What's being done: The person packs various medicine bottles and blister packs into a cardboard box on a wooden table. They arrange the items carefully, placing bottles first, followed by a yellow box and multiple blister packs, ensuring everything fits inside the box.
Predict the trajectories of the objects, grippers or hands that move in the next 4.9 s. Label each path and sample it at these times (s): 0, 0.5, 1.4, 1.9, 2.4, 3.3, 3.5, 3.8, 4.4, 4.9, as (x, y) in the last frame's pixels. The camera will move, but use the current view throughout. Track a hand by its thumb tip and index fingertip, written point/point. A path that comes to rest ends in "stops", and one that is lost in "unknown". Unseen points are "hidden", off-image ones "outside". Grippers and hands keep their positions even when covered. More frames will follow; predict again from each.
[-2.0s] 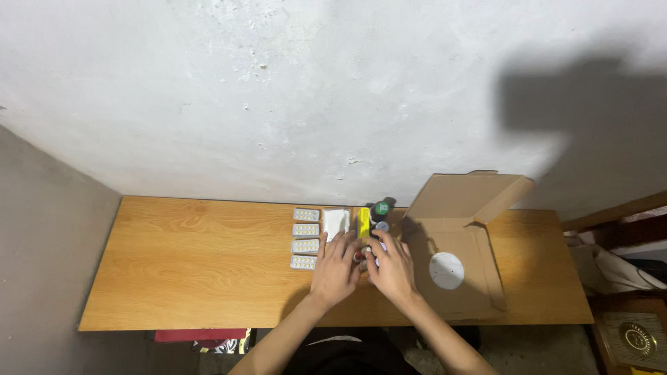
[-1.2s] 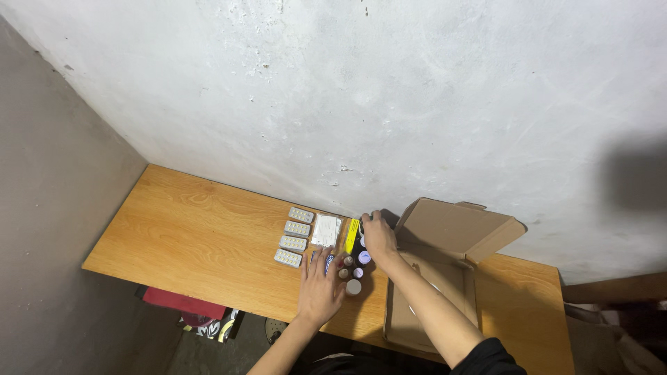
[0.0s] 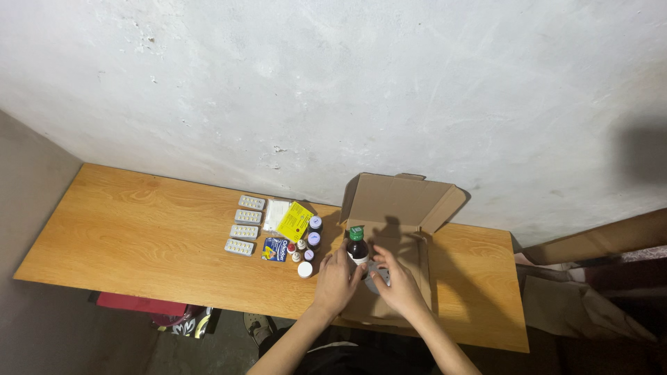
dark bottle with green cap and white label: (357, 249) (370, 267) (358, 250) (359, 250) (345, 249) (267, 202) stops
dark bottle with blue label: (315, 224) (315, 224) (315, 224) (315, 224) (315, 224) hidden hidden hidden hidden (308, 210)
yellow and blue medicine box: (295, 222) (295, 222) (295, 222) (295, 222) (295, 222) (289, 219) (291, 218) (296, 210) (302, 215) (299, 209)
left hand: (364, 266)/(344, 239) (374, 280)/(351, 255) (353, 296)/(342, 268) (354, 296)/(342, 268) (340, 274)/(336, 243) (271, 234)/(261, 227) (280, 228)/(269, 220) (290, 224)/(280, 214) (300, 232)/(288, 219) (288, 221)/(285, 205)
right hand: (371, 274)/(376, 246) (371, 296)/(379, 266) (352, 267)/(364, 253) (355, 275)/(373, 248) (345, 250)/(345, 229) (299, 207)/(293, 195) (300, 208)/(298, 195) (304, 205)/(302, 196) (308, 212)/(318, 193) (306, 213)/(312, 200)

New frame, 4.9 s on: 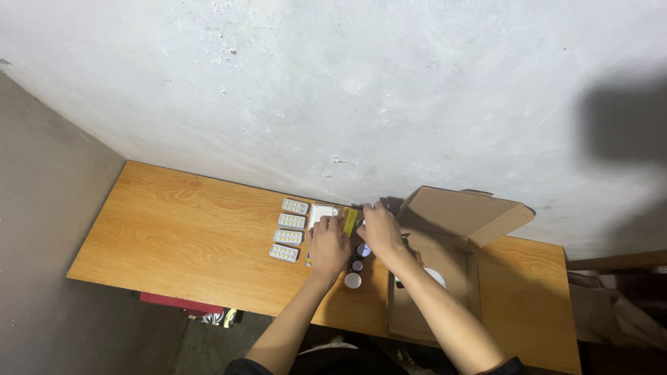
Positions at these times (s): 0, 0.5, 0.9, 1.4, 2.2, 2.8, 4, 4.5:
dark bottle with green cap and white label: (400, 277) (400, 277) (400, 277) (408, 263) (409, 263) (409, 264) stops
dark bottle with blue label: (365, 225) (412, 248) (426, 295) (419, 266) (419, 266) (422, 267) hidden hidden
dark bottle with yellow label: (363, 250) (363, 250) (363, 250) (363, 250) (363, 250) (363, 250) (376, 246) (393, 259)
left hand: (344, 235)/(340, 218) (421, 268)/(407, 242) (436, 318)/(423, 292) (413, 302)/(410, 261) (407, 294)/(411, 265) (411, 295)/(411, 264) (375, 268)/(362, 234) (402, 282)/(385, 255)
right hand: (362, 228)/(368, 214) (422, 240)/(427, 220) (427, 312)/(435, 292) (420, 279)/(431, 261) (416, 280)/(428, 260) (420, 276)/(438, 254) (384, 252)/(385, 229) (399, 277)/(410, 247)

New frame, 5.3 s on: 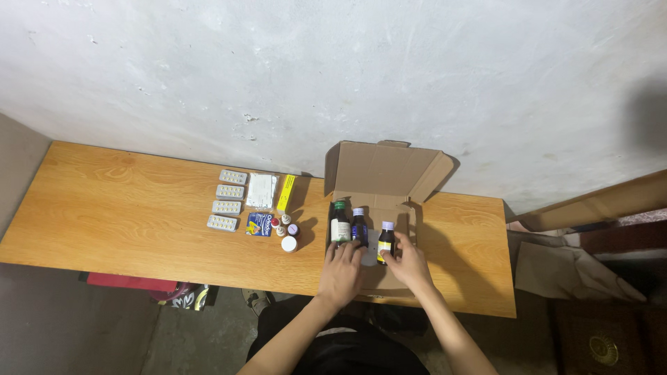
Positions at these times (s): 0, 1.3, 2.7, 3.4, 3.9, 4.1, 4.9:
dark bottle with yellow label: (386, 244) (376, 226) stops
small dark bottle with bright pink label: (293, 230) (293, 230) (293, 230) (291, 229) (289, 225) (299, 232) (397, 231)
left hand: (359, 271)/(363, 248) (356, 267)/(360, 244) (355, 268)/(359, 245) (280, 249)/(275, 223) (283, 244)/(282, 218) (303, 247)/(301, 225) (373, 270)/(376, 247)
right hand: (381, 253)/(396, 233) (375, 236)/(386, 218) (373, 229)/(386, 211) (299, 237)/(289, 223) (293, 229)/(290, 218) (304, 234)/(304, 220) (392, 237)/(398, 233)

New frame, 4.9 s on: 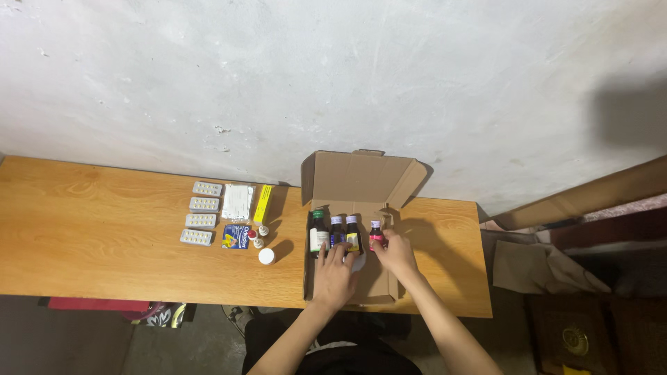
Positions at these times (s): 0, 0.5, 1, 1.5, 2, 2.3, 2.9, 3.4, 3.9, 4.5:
pale pink jar with white lid: (266, 256) (266, 256) (266, 256) (266, 256) (266, 256) (272, 252) (288, 261) (333, 258) (386, 230) (386, 232)
left hand: (354, 276)/(356, 253) (350, 273)/(348, 255) (353, 270)/(351, 253) (340, 264)/(340, 245) (273, 272)/(256, 247) (279, 266)/(263, 244) (295, 266)/(282, 251) (336, 269)/(325, 246) (360, 278)/(363, 252) (360, 278)/(371, 252)
right hand: (372, 242)/(378, 238) (368, 237)/(374, 234) (370, 240)/(379, 230) (353, 231)/(357, 216) (298, 254)/(296, 240) (298, 266)/(295, 253) (309, 273)/(305, 248) (339, 273)/(338, 254) (384, 237)/(395, 227) (391, 242)/(387, 222)

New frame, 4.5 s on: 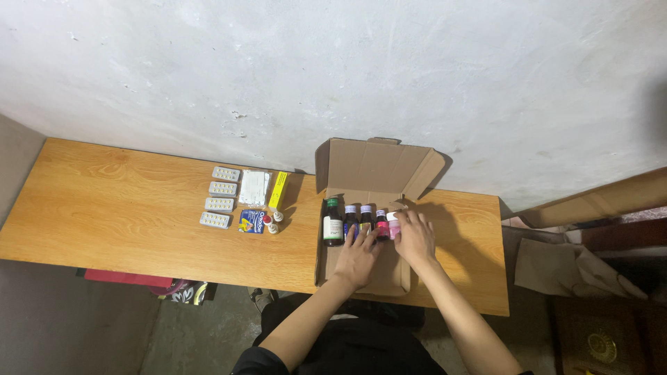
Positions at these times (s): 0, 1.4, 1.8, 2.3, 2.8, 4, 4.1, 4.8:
yellow and blue medicine box: (278, 190) (278, 190) (278, 190) (278, 190) (271, 176) (392, 243) (392, 249) (387, 254)
left hand: (366, 269)/(379, 244) (368, 265)/(377, 239) (361, 248)/(365, 227) (275, 246)/(277, 225) (256, 235)/(249, 210) (384, 267)/(379, 228) (384, 272)/(375, 234) (374, 281)/(370, 249)
right hand: (400, 235)/(397, 215) (397, 236)/(396, 210) (373, 223)/(367, 201) (281, 205)/(273, 190) (272, 189)/(270, 178) (402, 258)/(410, 237) (398, 265)/(411, 241) (394, 277)/(397, 252)

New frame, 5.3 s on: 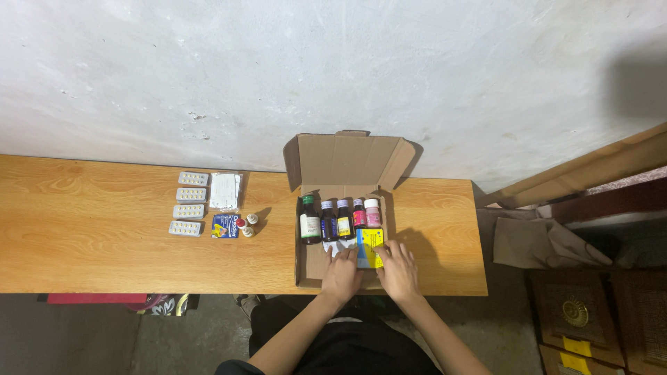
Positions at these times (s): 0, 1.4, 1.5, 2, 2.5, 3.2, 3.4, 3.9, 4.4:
silver blister pack of pills: (184, 228) (184, 228) (184, 228) (184, 228) (187, 228) (186, 232) (184, 235) (187, 239) (179, 243)
left hand: (359, 273)/(355, 247) (300, 245)/(299, 226) (280, 244)/(277, 225) (175, 237)/(172, 222) (175, 232)/(168, 221) (174, 237)/(169, 230) (171, 240)/(168, 233) (179, 243)/(174, 230) (173, 247)/(172, 239)
right hand: (381, 270)/(376, 249) (317, 235)/(315, 224) (296, 235)/(293, 223) (210, 228)/(207, 221) (194, 232)/(197, 224) (196, 238)/(196, 228) (199, 241)/(199, 231) (199, 243)/(195, 232) (190, 246)/(186, 237)

